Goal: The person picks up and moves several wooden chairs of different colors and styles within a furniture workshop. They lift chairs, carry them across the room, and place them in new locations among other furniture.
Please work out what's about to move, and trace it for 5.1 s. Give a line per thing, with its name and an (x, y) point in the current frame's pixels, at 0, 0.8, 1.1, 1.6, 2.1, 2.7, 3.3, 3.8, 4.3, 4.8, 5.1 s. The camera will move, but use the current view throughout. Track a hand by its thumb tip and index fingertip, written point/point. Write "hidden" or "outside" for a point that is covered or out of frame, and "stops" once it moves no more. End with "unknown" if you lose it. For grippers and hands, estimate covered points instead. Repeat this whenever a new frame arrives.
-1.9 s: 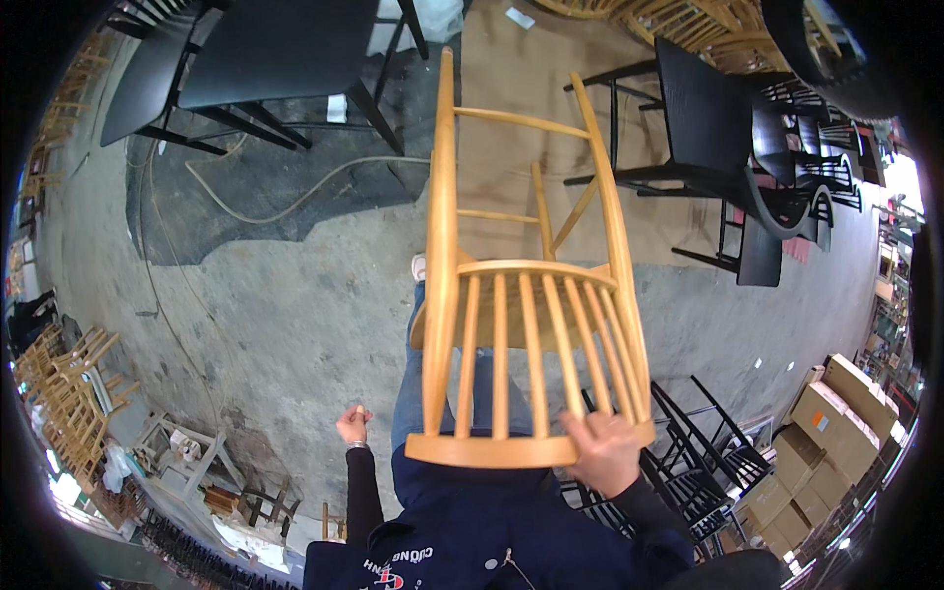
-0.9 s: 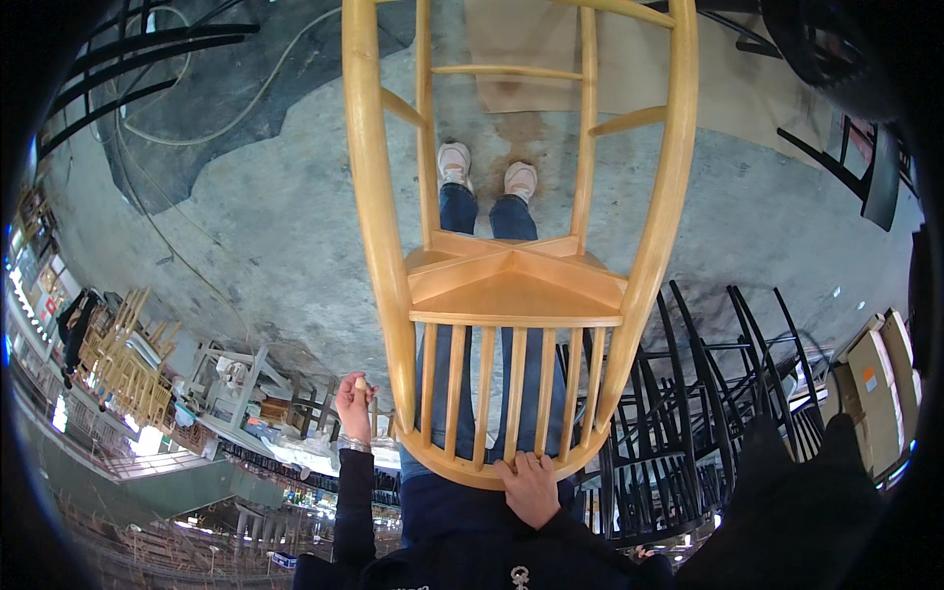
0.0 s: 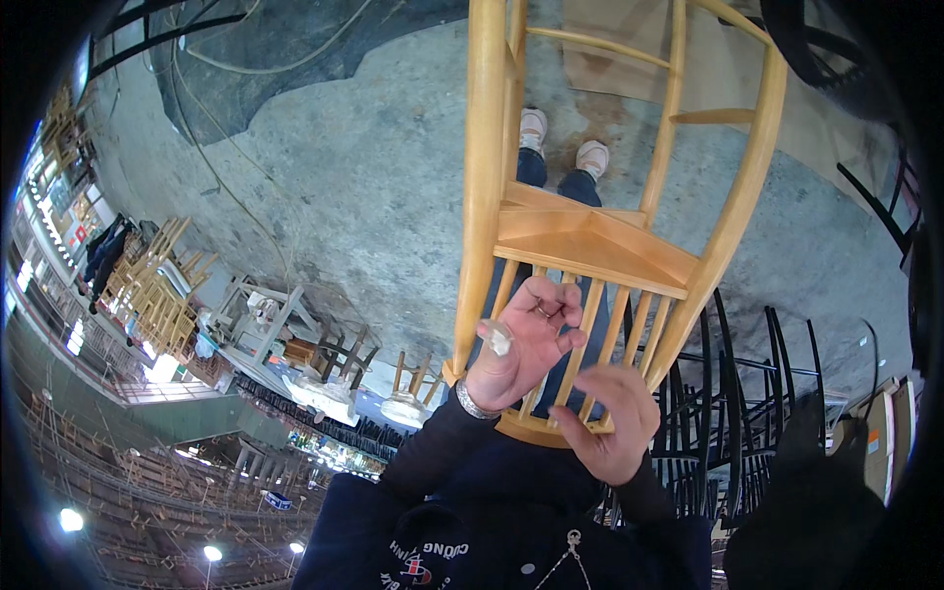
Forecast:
light wooden spindle-back bar chair: (590, 243) (590, 243) (594, 233) (636, 201) (645, 283) (598, 259) (597, 241) (607, 241) (559, 423) (520, 422) (484, 483)
left hand: (464, 327)/(549, 306) (431, 188)/(453, 189) (484, 94)/(503, 127) (409, 72)/(462, 118) (377, 8)/(450, 83) (465, 94)/(486, 134) (469, 271)/(465, 254) (475, 352)/(476, 345) (405, 445)/(396, 375) (372, 323)/(397, 293) (506, 300)/(520, 293)
right hand: (550, 409)/(574, 381) (779, 290)/(783, 288) (723, 199)/(724, 195) (805, 215)/(805, 218) (886, 206)/(847, 203) (769, 168)/(739, 181) (720, 282)/(708, 275) (698, 355)/(690, 336) (689, 418)/(719, 362) (676, 489)/(742, 432) unknown

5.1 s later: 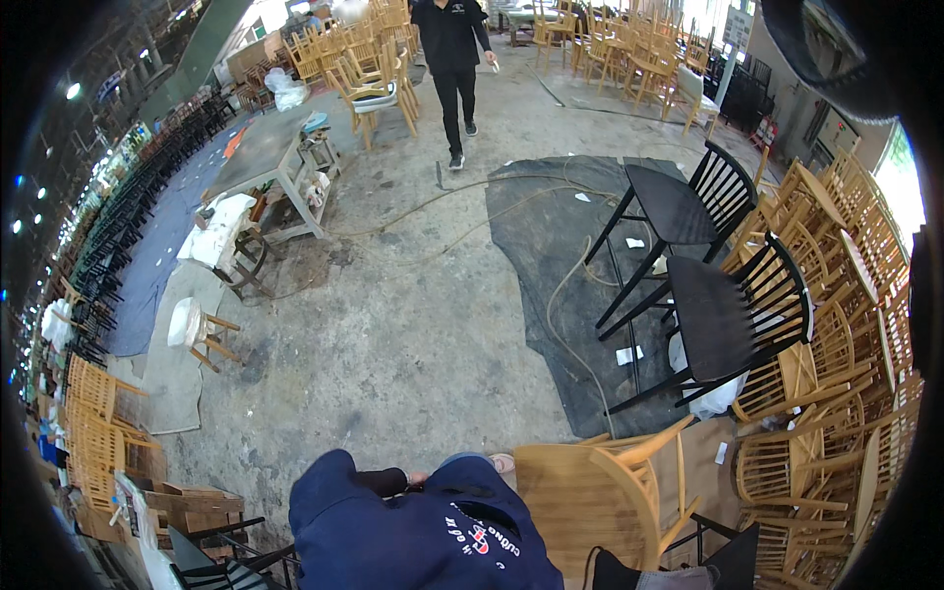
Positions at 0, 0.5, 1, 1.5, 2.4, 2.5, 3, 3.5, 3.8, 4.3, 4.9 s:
light wooden spindle-back bar chair: (587, 504) (620, 501) (679, 504) (670, 499) (622, 493) (625, 494) (687, 489) (688, 509) (671, 524) (682, 517) (695, 500)
left hand: (432, 479)/(431, 485) (463, 446)/(457, 445) (736, 464)/(763, 451) (765, 455)/(779, 459) (644, 508)/(642, 515) (645, 499)/(643, 508) (731, 469)/(725, 473) (727, 486)/(723, 486) (734, 499)/(728, 500) (752, 486)/(745, 484) (772, 474)/(762, 475)
right hand: (646, 555)/(672, 554) (722, 547)/(741, 544) (739, 531)/(754, 535) (571, 347)/(570, 311) (540, 425)/(531, 430) (579, 447)/(568, 454) outside (494, 534)/(484, 515) (468, 406)/(458, 396) (472, 420)/(470, 408) (502, 436)/(499, 431)

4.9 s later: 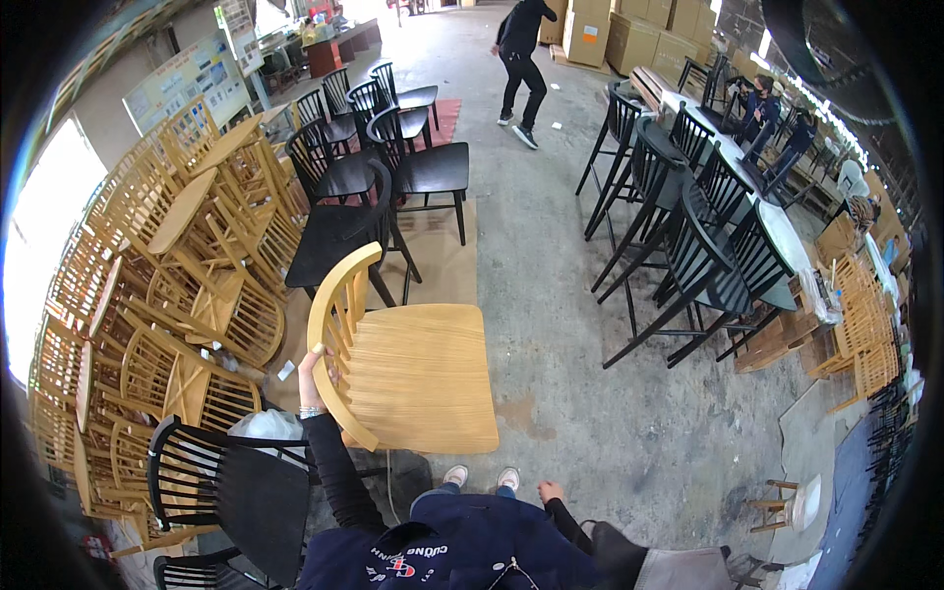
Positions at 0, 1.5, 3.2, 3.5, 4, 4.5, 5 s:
light wooden spindle-back bar chair: (413, 376) (578, 527) (856, 466) (872, 433) (883, 439) (885, 451) hidden
left hand: (316, 345)/(327, 353) (476, 466)/(475, 470) (832, 410)/(830, 409) (857, 391)/(855, 389) (872, 409)/(870, 408) (873, 428)/(871, 428) (870, 451)/(868, 452)
right hand: (539, 483)/(539, 488) (661, 579)/(661, 571) unknown

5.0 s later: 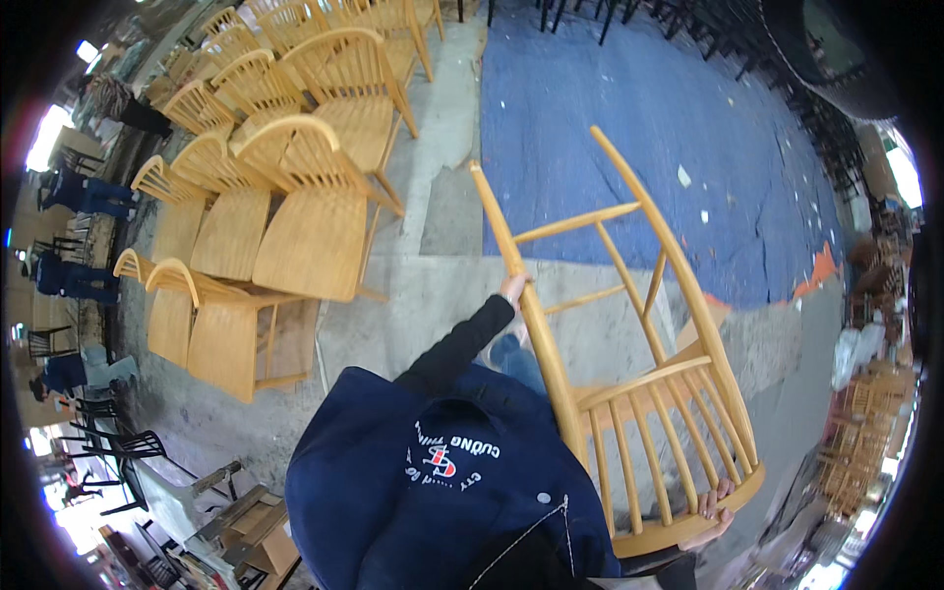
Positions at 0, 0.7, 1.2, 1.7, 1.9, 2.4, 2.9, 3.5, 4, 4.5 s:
light wooden spindle-back bar chair: (645, 381) (708, 127) (696, 61) (651, 4) (649, 0) outside outside outside outside hidden
left hand: (529, 273)/(528, 275) (609, 124)/(605, 125) (615, 93)/(613, 100) (620, 43)/(609, 53) (629, 38)/(620, 50) (665, 33)/(672, 39) outside (632, 11)/(617, 5) (617, 60)/(615, 64) (653, 113)/(651, 118)
right hand: (727, 508)/(732, 490) (796, 170)/(795, 171) (746, 40)/(745, 40) outside outside outside (680, 6)/(680, 1) outside outside (591, 28)/(583, 29)

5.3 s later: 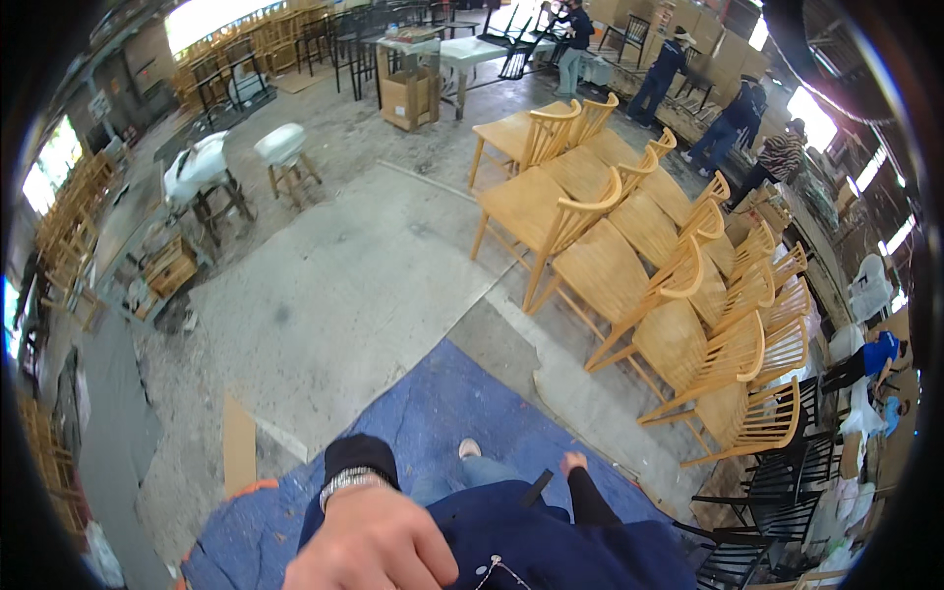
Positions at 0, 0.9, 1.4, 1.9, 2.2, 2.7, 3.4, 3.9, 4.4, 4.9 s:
left hand: outside (265, 66)/(276, 63) (287, 26)/(298, 20) (275, 23)/(284, 17) (286, 18)/(292, 19) (276, 21)/(276, 19) (251, 80)/(248, 84) (224, 115)/(227, 118) (234, 77)/(233, 80) (229, 78)/(229, 81)
right hand: (564, 454)/(561, 456) (486, 304)/(486, 308) (390, 126)/(390, 127) (385, 155)/(386, 158) (369, 120)/(371, 123) (315, 74)/(317, 76) (294, 82)/(295, 83) (250, 67)/(252, 69) (247, 62)/(249, 62) (237, 49)/(238, 46)

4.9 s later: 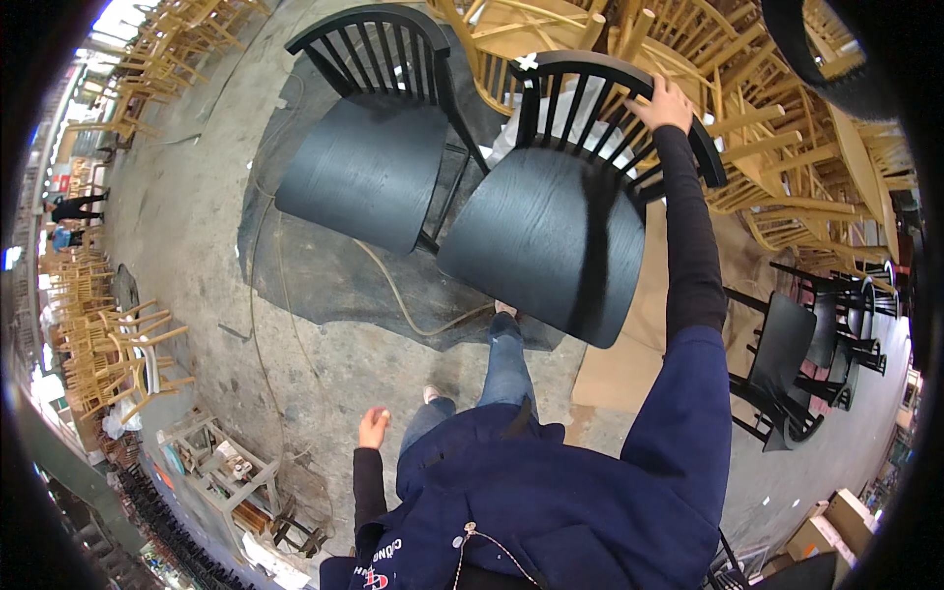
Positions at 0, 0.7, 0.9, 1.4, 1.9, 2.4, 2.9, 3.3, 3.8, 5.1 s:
black spindle-back bar chair with white tape marks: (549, 236) (488, 377) (456, 438) (465, 437) (433, 482) (426, 537) outside outside outside outside
left hand: (386, 412)/(384, 406) (380, 401)/(382, 386) (354, 405)/(375, 399) (389, 424)/(403, 429) (373, 462)/(374, 463) (402, 518)/(404, 517) outside outside outside outside
right hand: (632, 96)/(657, 74) (608, 327)/(637, 312) (539, 456)/(560, 454) (479, 528)/(479, 516) (413, 566)/(417, 560) (365, 575)/(376, 577) outside outside outside outside

